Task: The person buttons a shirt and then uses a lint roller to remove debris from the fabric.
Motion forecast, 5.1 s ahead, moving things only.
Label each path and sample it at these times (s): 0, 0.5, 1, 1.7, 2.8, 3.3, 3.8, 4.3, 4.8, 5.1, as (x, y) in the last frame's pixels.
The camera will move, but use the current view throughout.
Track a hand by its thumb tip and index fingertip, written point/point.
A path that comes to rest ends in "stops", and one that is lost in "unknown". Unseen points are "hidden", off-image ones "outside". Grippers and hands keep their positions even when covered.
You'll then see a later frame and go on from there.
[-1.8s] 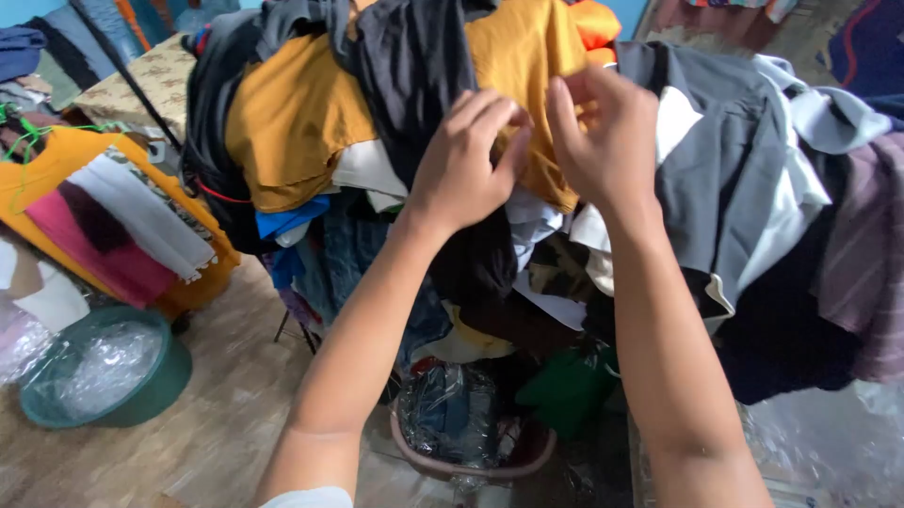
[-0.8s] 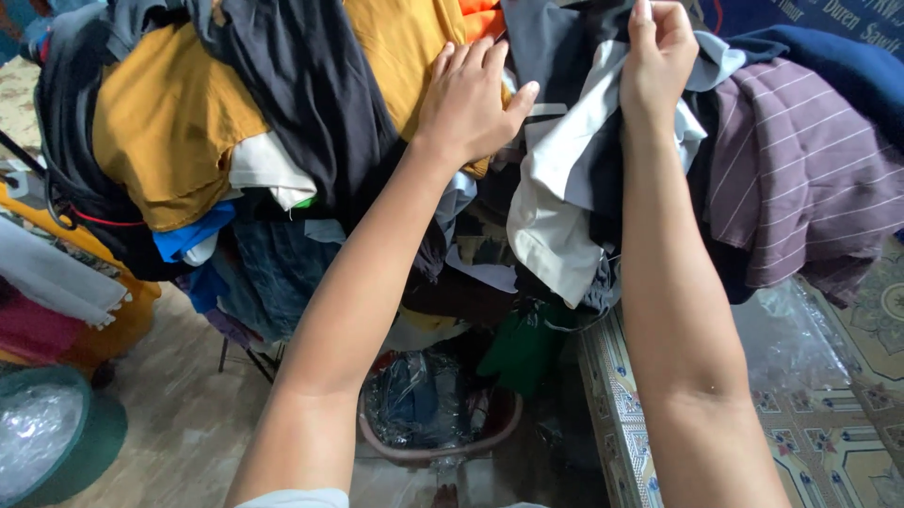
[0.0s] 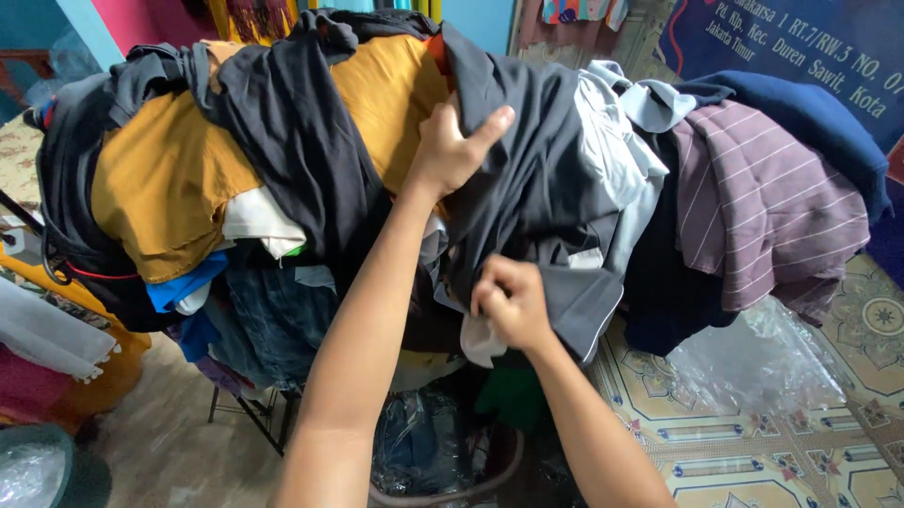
black and white buttoned shirt: (530, 183) (494, 182) (509, 220) (628, 343) (623, 492) (618, 499) outside (606, 497) (584, 495) (611, 483)
left hand: (505, 116)/(492, 131) (446, 147)/(443, 131) (460, 230)/(464, 214) (560, 498)/(593, 439) (620, 472)/(600, 441) (586, 486)/(578, 461) (618, 478)/(629, 473) (641, 493)/outside (567, 436)/(558, 412) (641, 409)/(636, 403)
right hand: (480, 290)/(487, 304) (524, 236)/(510, 270) (558, 214)/(552, 187) (624, 341)/(629, 325) (795, 473)/(801, 488) outside outside outside (634, 474)/(655, 463) (649, 490)/(645, 486)

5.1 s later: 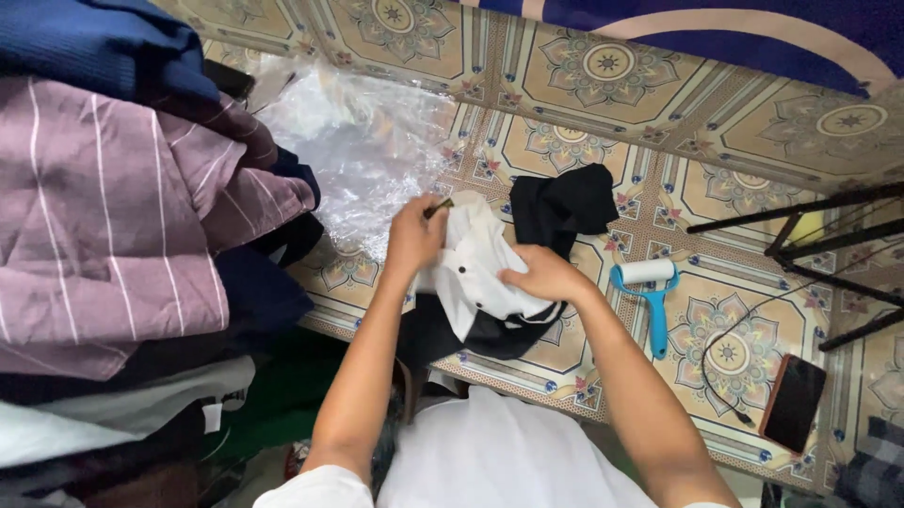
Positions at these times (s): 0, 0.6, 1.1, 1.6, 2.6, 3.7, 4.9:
black and white buttoned shirt: (492, 282) (539, 281) (521, 256) (517, 260) (519, 265) stops
left hand: (445, 214)/(443, 207) (500, 197)/(519, 191) (490, 165)/(499, 152) (526, 204)/(532, 195) (535, 212)/(532, 202) (526, 230)/(523, 219) (530, 241)/(529, 229)
right hand: (503, 277)/(506, 265) (607, 184)/(611, 191) (592, 215)/(603, 208) (561, 208)/(562, 201) (542, 220)/(540, 217) (543, 225)/(543, 218) (539, 250)/(539, 248)

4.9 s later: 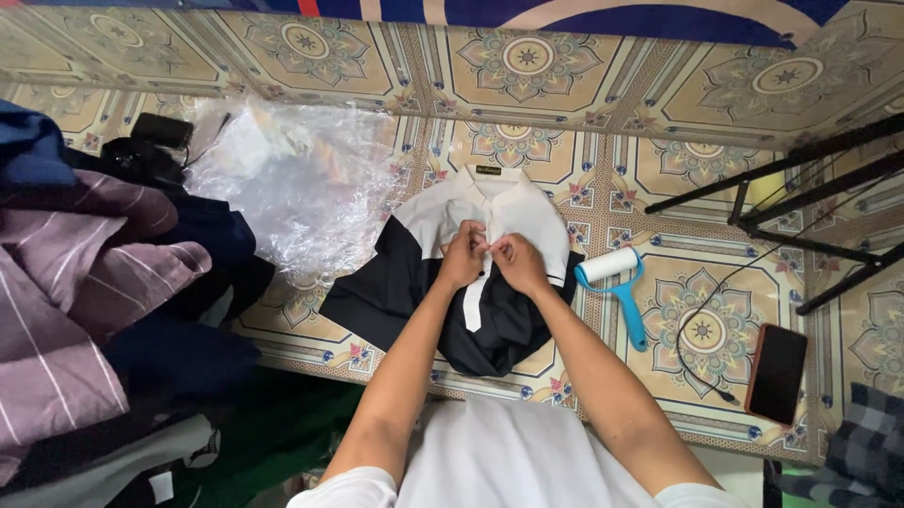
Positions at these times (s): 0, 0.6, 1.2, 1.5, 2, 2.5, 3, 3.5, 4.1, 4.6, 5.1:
left hand: (486, 245)/(483, 233) (490, 252)/(485, 237) (487, 286)/(479, 282) (489, 283)/(485, 281) (477, 262)/(477, 258) (475, 262)/(471, 253) (476, 264)/(470, 254) (434, 260)/(433, 238) (410, 248)/(406, 253) (444, 240)/(448, 235) (428, 230)/(411, 199)
right hand: (495, 253)/(495, 250) (498, 254)/(494, 249) (501, 256)/(497, 242) (502, 254)/(496, 242) (485, 265)/(483, 260) (486, 268)/(484, 266) (482, 266)/(480, 261) (496, 289)/(502, 286) (551, 254)/(549, 251) (497, 243)/(526, 230) (535, 216)/(557, 208)

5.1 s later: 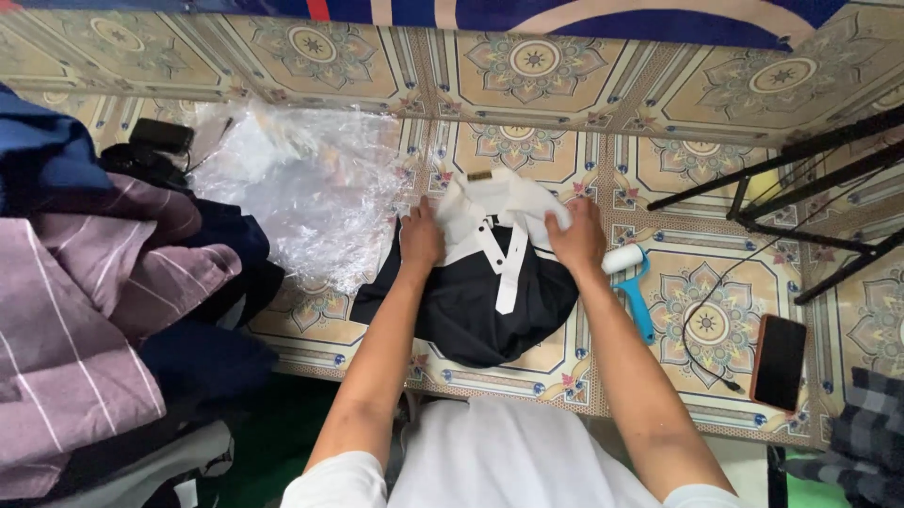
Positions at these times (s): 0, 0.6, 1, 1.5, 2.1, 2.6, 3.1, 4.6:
black and white buttoned shirt: (494, 274) (497, 260) (514, 214) (553, 251) (526, 269) (519, 280) (514, 272) (514, 272)
blue lint roller: (630, 279) (630, 279) (630, 279) (630, 279) (630, 279) (630, 279) (630, 279) (587, 200)
left hand: (439, 231)/(422, 200) (442, 181)/(430, 188) (422, 113)/(409, 132) (331, 149)/(353, 127) (437, 77)/(422, 69) (498, 234)/(490, 210) (510, 242)/(504, 216) (508, 240)/(499, 210)
right hand: (548, 215)/(569, 207) (557, 193)/(565, 195) (630, 125)/(669, 113) (886, 164)/outside (653, 87)/(698, 63) (533, 231)/(547, 212) (538, 234)/(533, 227) (589, 229)/(596, 231)

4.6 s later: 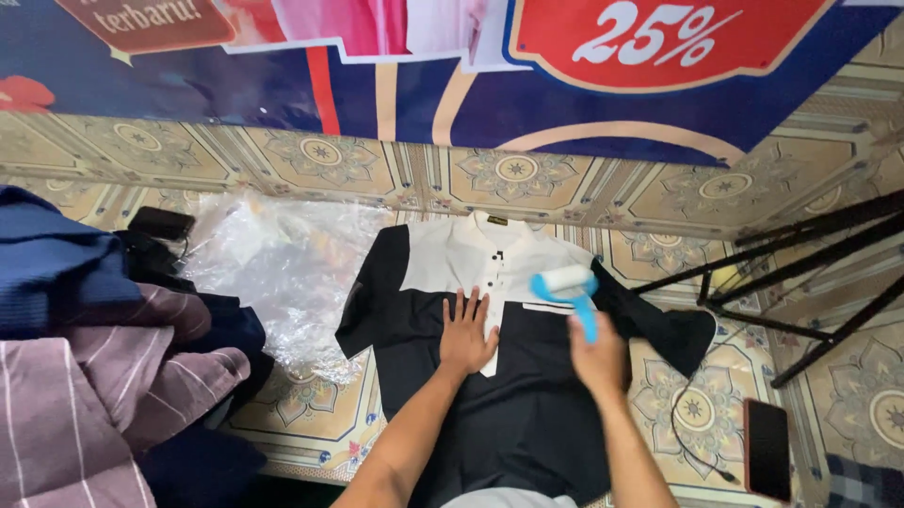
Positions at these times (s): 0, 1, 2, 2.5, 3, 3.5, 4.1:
black and white buttoned shirt: (508, 360) (508, 360) (495, 353) (489, 352) stops
blue lint roller: (572, 294) (534, 262) (508, 270) (468, 241) (464, 250) (483, 238) (497, 237)
left hand: (497, 328)/(487, 297) (510, 294)/(481, 271) (433, 271)/(426, 268) (450, 266)/(442, 272) (432, 257)/(433, 262) stops
right hand: (575, 321)/(582, 322) (533, 287)/(542, 289) (515, 290)/(520, 287) (469, 258)/(483, 252) (470, 266)/(482, 260) (484, 254)/(498, 253) (499, 248)/(511, 250)

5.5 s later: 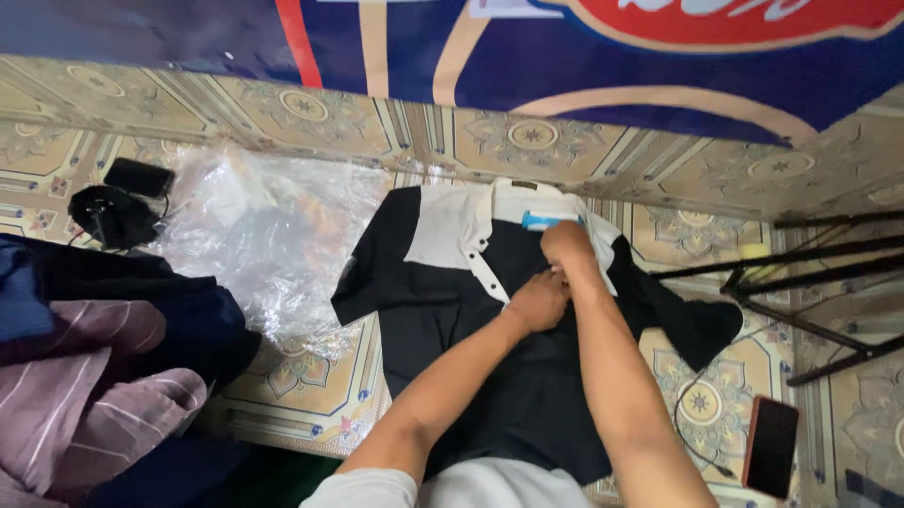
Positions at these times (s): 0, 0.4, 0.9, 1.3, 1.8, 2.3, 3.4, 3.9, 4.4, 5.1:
blue lint roller: (552, 219) (553, 216) (505, 228) (482, 223) (478, 239) hidden (479, 261) (496, 261) (496, 267) (462, 263)
left hand: (564, 301)/(562, 292) (495, 259)/(482, 229) (460, 225)/(455, 226) (461, 222)/(456, 224) (468, 237)/(464, 228) (483, 235)/(481, 222) (427, 223)/(411, 212) stops
right hand: (549, 240)/(559, 247) (555, 228)/(574, 227) (519, 240)/(531, 229) (488, 240)/(495, 226) (477, 243)/(482, 246) (467, 243)/(474, 250) (460, 270)/(464, 260) (481, 273)/(494, 274) (490, 281)/(497, 275) (472, 276)/(471, 266)

